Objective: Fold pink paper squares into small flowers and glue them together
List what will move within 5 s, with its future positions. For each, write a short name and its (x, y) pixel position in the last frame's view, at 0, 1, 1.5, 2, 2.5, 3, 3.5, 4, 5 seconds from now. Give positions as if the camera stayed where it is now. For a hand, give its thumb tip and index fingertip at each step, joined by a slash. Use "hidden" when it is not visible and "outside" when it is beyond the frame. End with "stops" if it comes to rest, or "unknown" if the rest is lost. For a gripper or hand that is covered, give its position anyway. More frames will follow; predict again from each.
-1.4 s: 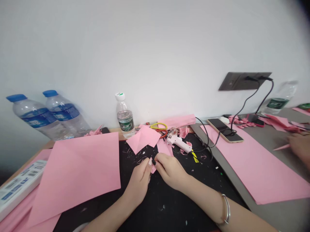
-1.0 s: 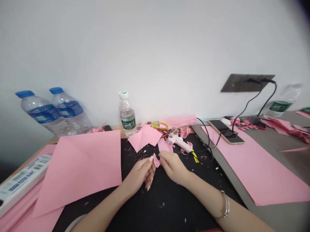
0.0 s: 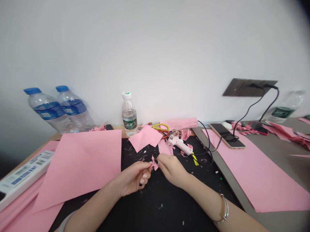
left hand: (154, 162)/(152, 170) (150, 161)/(153, 168) (153, 160)/(155, 157) (154, 162)/(155, 161) (154, 163)/(157, 162) (154, 160)/(157, 157) (156, 163)/(158, 156) (155, 162)/(157, 157) (154, 163)/(157, 160)

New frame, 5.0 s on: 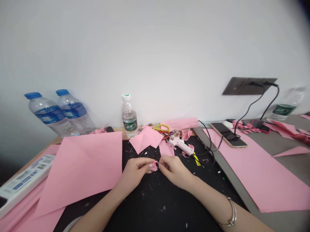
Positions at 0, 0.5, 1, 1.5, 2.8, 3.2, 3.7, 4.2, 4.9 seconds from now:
small pink paper flower: (155, 166) (154, 163) (153, 163) (147, 157) stops
pale pink hot glue gun: (180, 144) (180, 144) (180, 144) (178, 142) (170, 151) (170, 151) (170, 152) (169, 154) (175, 141)
left hand: (155, 164)/(158, 162) (157, 166)/(159, 160) (156, 167)/(158, 159) (149, 161)/(150, 152) (153, 164)/(151, 157) (152, 162)/(150, 157) (152, 163)/(150, 156) (152, 162)/(149, 156) (152, 161)/(148, 155)
right hand: (160, 165)/(161, 171) (160, 163)/(165, 171) (160, 164)/(164, 170) (178, 147)/(181, 140) (170, 158)/(168, 156) (170, 158)/(167, 155) (170, 158)/(169, 158) (170, 160)/(176, 163) (177, 146)/(173, 140)

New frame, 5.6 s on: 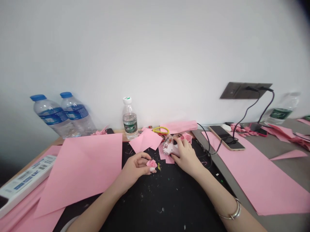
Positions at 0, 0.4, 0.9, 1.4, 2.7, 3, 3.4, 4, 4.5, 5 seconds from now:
left hand: (155, 168)/(151, 160) (154, 168)/(151, 161) (155, 173)/(153, 164) (157, 170)/(154, 165) (155, 168)/(160, 164) (154, 166)/(159, 163) (154, 165)/(154, 162) (154, 167)/(153, 167) stops
right hand: (174, 153)/(174, 139) (169, 158)/(165, 151) (161, 170)/(161, 174) (160, 168)/(161, 174) (160, 170)/(162, 174) (160, 166)/(162, 165) (160, 166)/(157, 162) (160, 166)/(159, 169) (160, 168)/(156, 169) (160, 169)/(157, 170)

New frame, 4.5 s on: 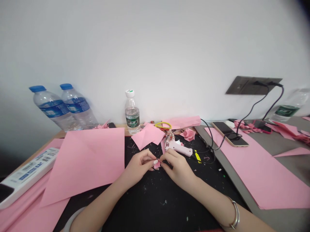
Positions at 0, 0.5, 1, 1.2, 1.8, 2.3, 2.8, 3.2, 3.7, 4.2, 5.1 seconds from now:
small pink paper flower: (157, 165) (157, 165) (158, 161) (159, 158) (158, 160) (159, 157) (159, 157) (158, 158) (158, 159) (158, 159) (156, 156)
left hand: (158, 161)/(156, 161) (158, 162)/(156, 162) (157, 157)/(158, 157) (159, 159)/(159, 154) (160, 164)/(161, 158) (159, 163)/(160, 152) (160, 164)/(162, 153) (159, 163)/(161, 153) (159, 163)/(161, 154) (160, 163)/(162, 156) (157, 157)/(159, 152)
right hand: (163, 162)/(160, 163) (163, 163)/(160, 164) (164, 162)/(162, 163) (163, 159)/(165, 160) (161, 161)/(164, 163) (161, 160)/(166, 162) (162, 160)/(168, 162) (161, 161)/(166, 163) (163, 162)/(162, 164) (163, 162)/(161, 162) (164, 161)/(161, 159)

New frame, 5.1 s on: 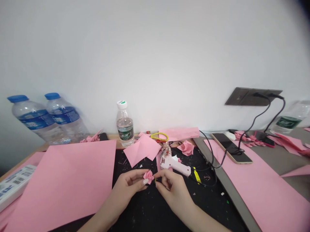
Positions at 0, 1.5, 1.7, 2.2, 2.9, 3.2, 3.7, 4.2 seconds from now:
small pink paper flower: (148, 177) (150, 182) stops
left hand: (149, 179)/(152, 171) (152, 188)/(155, 178) (153, 188)/(156, 178) (153, 189)/(155, 180) (152, 190)/(155, 180) stops
right hand: (157, 183)/(154, 180) (157, 184)/(155, 186) (157, 184)/(155, 187) (158, 184)/(155, 186) (157, 184)/(157, 189) stops

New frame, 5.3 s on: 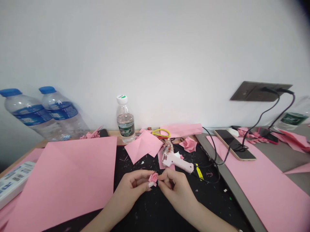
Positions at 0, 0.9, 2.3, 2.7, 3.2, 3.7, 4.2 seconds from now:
small pink paper flower: (153, 179) (152, 176) (143, 167) (142, 166) (143, 167) (146, 170) (146, 171)
pale pink hot glue gun: (174, 160) (174, 160) (173, 157) (186, 142) (177, 156) (173, 164) (172, 164)
left hand: (153, 185)/(157, 174) (154, 181)/(155, 172) (145, 168)/(145, 163) (144, 168)/(145, 164) (146, 169)/(145, 164) (149, 172)/(146, 167) (149, 174)/(147, 168)
right hand: (159, 180)/(158, 185) (160, 181)/(160, 187) (179, 164)/(178, 151) (183, 151)/(185, 155) (176, 161)/(179, 166) (172, 170)/(174, 167) (171, 172)/(176, 174)

